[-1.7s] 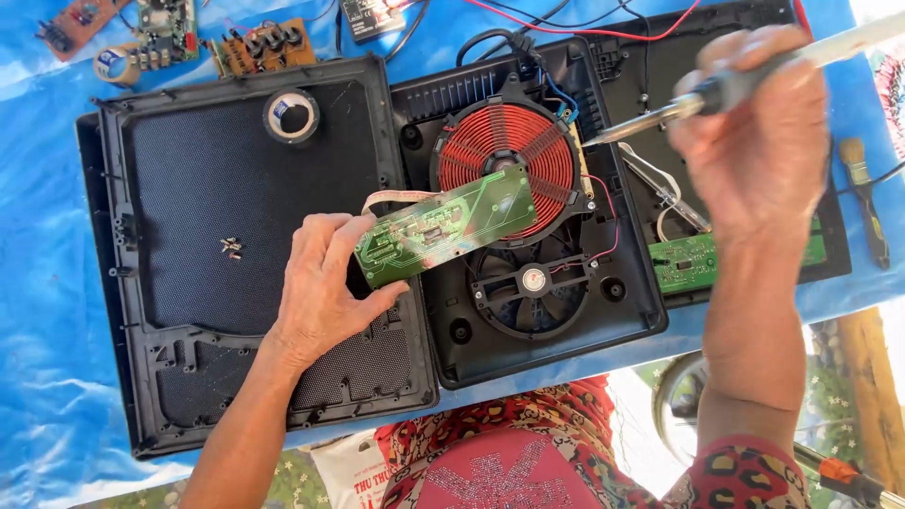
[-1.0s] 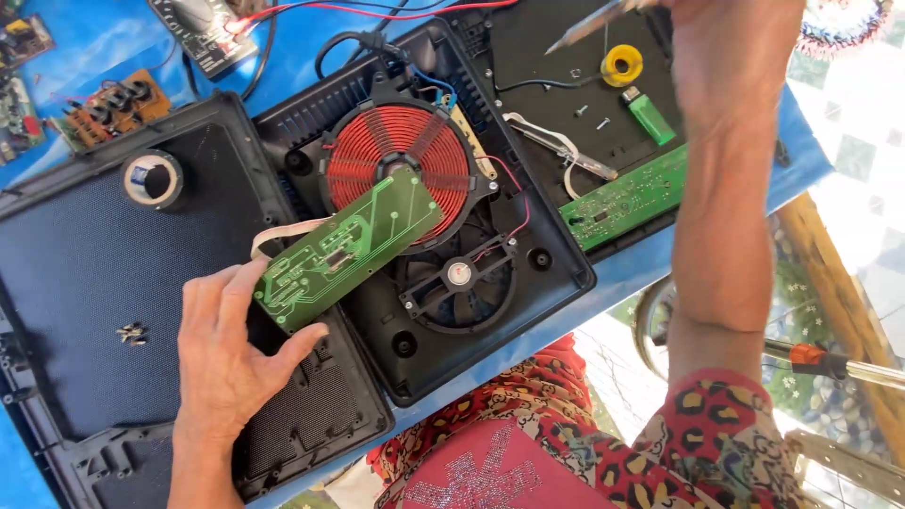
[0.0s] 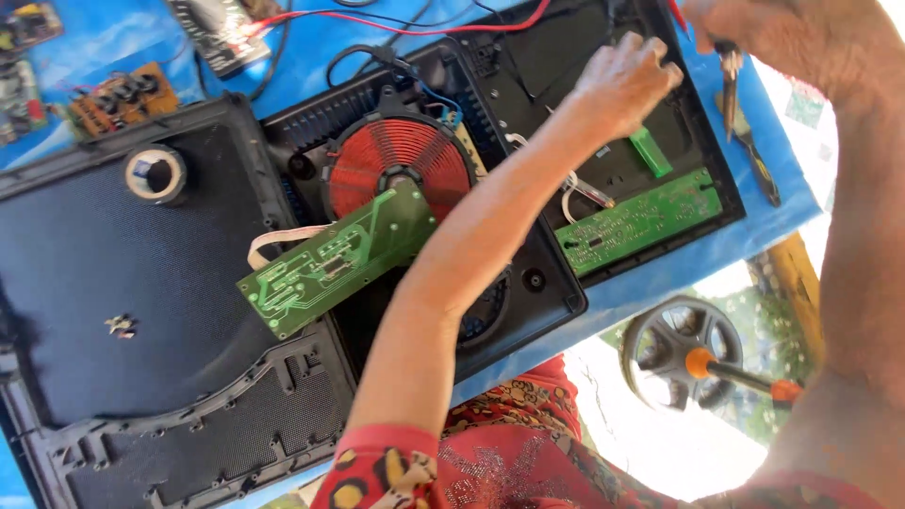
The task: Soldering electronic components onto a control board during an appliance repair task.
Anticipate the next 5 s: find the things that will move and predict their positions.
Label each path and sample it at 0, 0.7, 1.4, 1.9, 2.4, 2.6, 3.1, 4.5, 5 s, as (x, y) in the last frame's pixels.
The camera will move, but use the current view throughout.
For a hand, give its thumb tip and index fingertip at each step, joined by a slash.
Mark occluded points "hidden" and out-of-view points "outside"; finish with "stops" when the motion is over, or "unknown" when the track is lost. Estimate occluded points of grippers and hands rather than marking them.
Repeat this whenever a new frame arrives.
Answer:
white and grey soldering iron: (728, 57) (663, 32) hidden hidden (325, 168) (336, 154) (337, 162) stops
yellow solder wire spool: hidden hidden hidden (147, 323) (135, 374) (146, 399) (161, 388) (173, 363) (160, 367)
left hand: (634, 105)/(667, 78) (652, 99)/(653, 98) (545, 178)/(553, 200) (228, 292)/(210, 243) (192, 368)/(190, 311) (208, 390)/(209, 338) (216, 389)/(225, 335) (227, 365)/(226, 340) (218, 366)/(219, 343)
right hand: (686, 12)/(700, 23) (632, 67)/(632, 46) unknown

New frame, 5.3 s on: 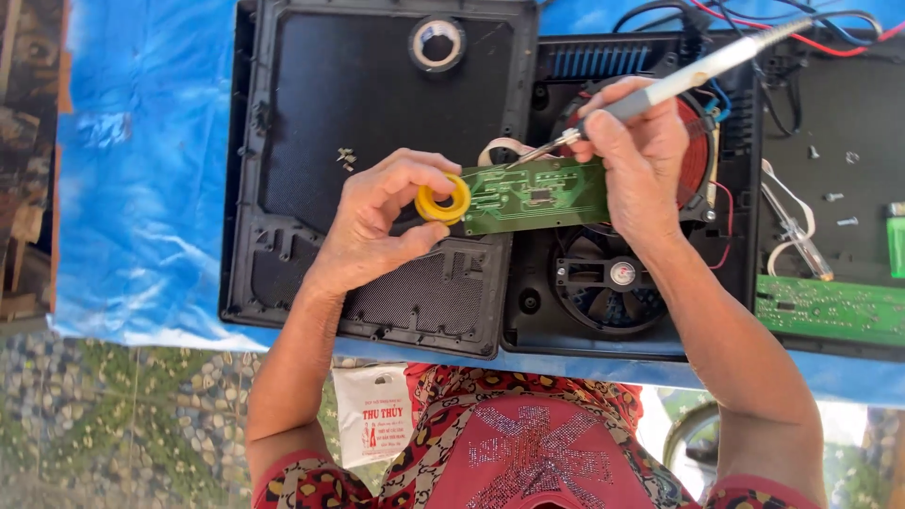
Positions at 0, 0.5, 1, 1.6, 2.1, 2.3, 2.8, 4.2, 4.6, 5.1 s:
white and grey soldering iron: (658, 92) (660, 110) (630, 147) (638, 142) (634, 133) (637, 137) (639, 137) (665, 109) (643, 110) (645, 105)
yellow solder wire spool: (443, 198) (438, 246) (501, 224) (509, 230) (497, 222) (497, 223) (486, 224) (464, 237) (457, 235) (457, 234)
left hand: (448, 225)/(454, 194) (436, 271)/(437, 243) (487, 243)/(500, 217) (499, 252)/(507, 223) (487, 249)/(495, 219) (486, 248)/(492, 220) (471, 249)/(480, 226) (464, 259)/(460, 246) (454, 257)/(454, 243) (455, 254)/(453, 242)
right hand: (593, 114)/(602, 101) (603, 132)/(600, 134) (565, 183)/(562, 191) (567, 175)/(565, 177) (567, 169)/(566, 168) (575, 166)/(568, 168) (567, 171)/(568, 175) (602, 137)/(591, 131) (573, 149)/(572, 125) (576, 140)/(576, 121)

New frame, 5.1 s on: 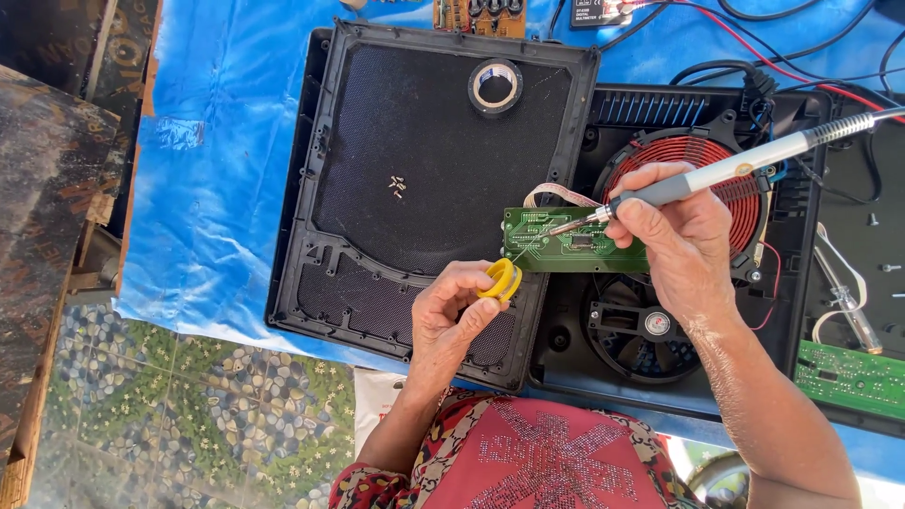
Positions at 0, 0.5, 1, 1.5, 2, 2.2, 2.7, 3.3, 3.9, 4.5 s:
yellow solder wire spool: (499, 280) (497, 278) (495, 279) (498, 275) (499, 283) (498, 280) (497, 285) (511, 283) (514, 279) (515, 290)
left hand: (496, 300)/(494, 287) (497, 298)/(491, 285) (495, 298)/(490, 285) (496, 296)/(490, 282) (496, 300)/(492, 286) (495, 305)/(493, 292) (496, 304)/(495, 291) (515, 303)/(512, 286) (523, 298)/(519, 283) (524, 306)/(515, 294)
right hand: (625, 204)/(627, 184) (620, 204)/(625, 186) (617, 206)/(622, 189) (618, 203)/(620, 186) (616, 210)/(618, 192) (616, 213)/(618, 196) (625, 207)/(627, 188) (642, 197)/(640, 179) (638, 188)/(639, 176) (635, 190)/(639, 181)

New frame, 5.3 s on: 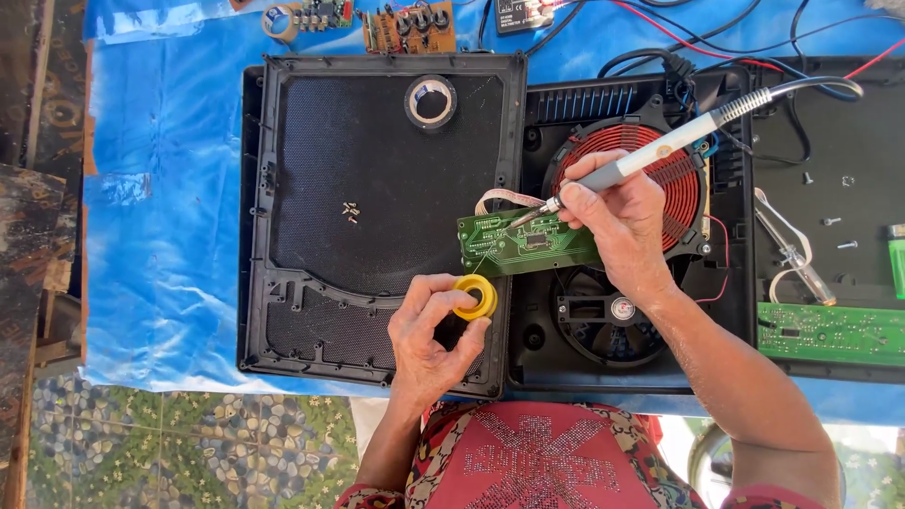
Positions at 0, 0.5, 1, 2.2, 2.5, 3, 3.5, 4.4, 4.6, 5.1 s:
white and grey soldering iron: (631, 163) (632, 162) (651, 158) (631, 161) (637, 157) (654, 152) (638, 160) (626, 164) stops
right hand: (566, 185)/(569, 177) (565, 184)/(570, 174) (592, 174)/(585, 173) (584, 188)/(574, 174) (588, 183)/(578, 171) (601, 176)/(591, 166) (588, 182)/(585, 170) (573, 189)/(574, 175) stops

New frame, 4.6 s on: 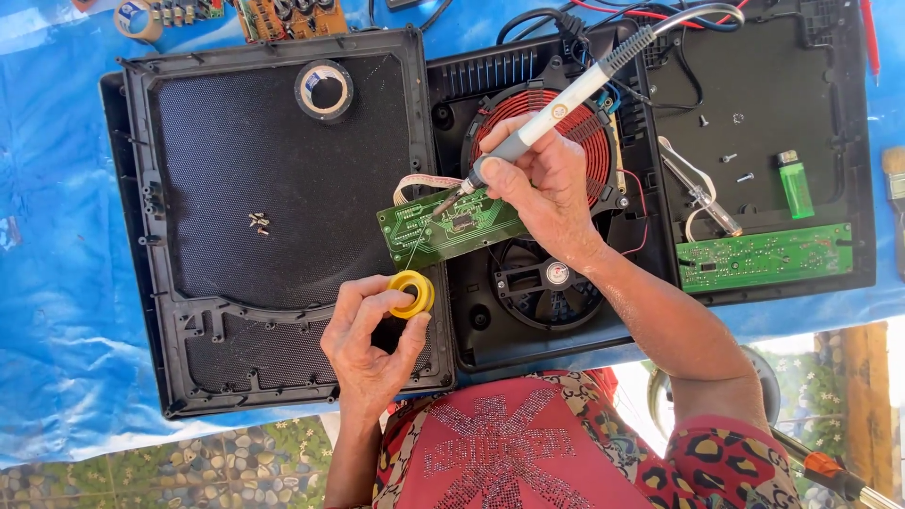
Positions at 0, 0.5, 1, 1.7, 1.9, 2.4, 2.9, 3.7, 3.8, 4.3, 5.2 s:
left hand: (423, 307)/(411, 298) (423, 307)/(411, 297) (422, 307)/(410, 297) (420, 308)/(407, 300) (419, 308)/(406, 300) (418, 307)/(404, 298) (426, 305)/(413, 296) (418, 307)/(404, 301) (414, 310)/(401, 306) (415, 319)/(402, 319) (417, 314)/(404, 315)

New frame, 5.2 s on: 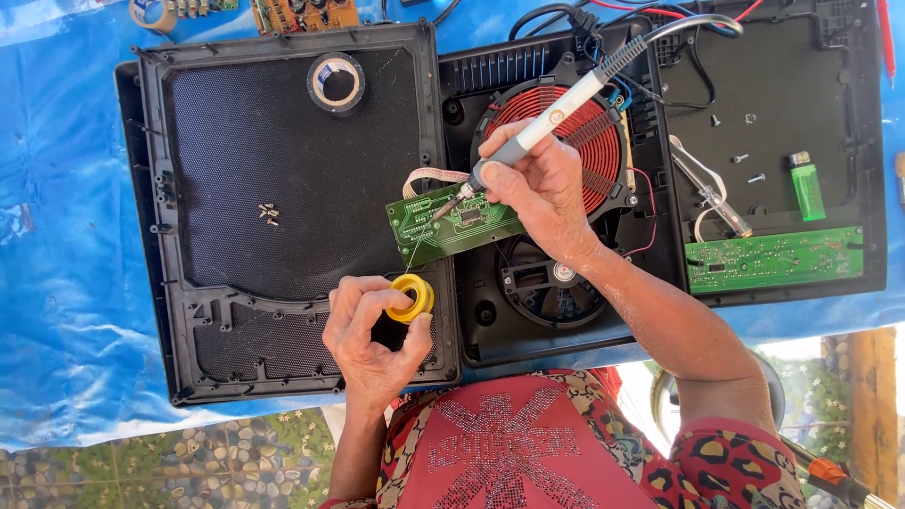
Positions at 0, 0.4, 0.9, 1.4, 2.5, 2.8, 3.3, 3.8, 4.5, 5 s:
white and grey soldering iron: (532, 133) (532, 137) (527, 140) (526, 143) (521, 151) (549, 137) (629, 89) (601, 76) (599, 74) (593, 76)
yellow solder wire spool: (409, 298) (408, 299) (407, 300) (405, 301) (397, 303) (401, 308) (423, 297) (457, 255) (464, 253) (468, 257)
left hand: (424, 308)/(411, 308) (423, 308)/(410, 307) (422, 309)/(409, 308) (420, 309)/(406, 308) (410, 308)/(396, 308) (404, 308)/(396, 311) (439, 306)/(421, 302) (460, 265)/(447, 260) (469, 262)/(454, 257) (473, 265)/(459, 260)
right hand: (485, 164)/(484, 151) (484, 165)/(483, 153) (479, 171)/(477, 158) (476, 174)/(473, 160) (477, 185)/(469, 169) (496, 172)/(493, 156) (575, 115)/(562, 105) (560, 104)/(552, 110) (556, 102)/(552, 111) (553, 102)/(550, 110)

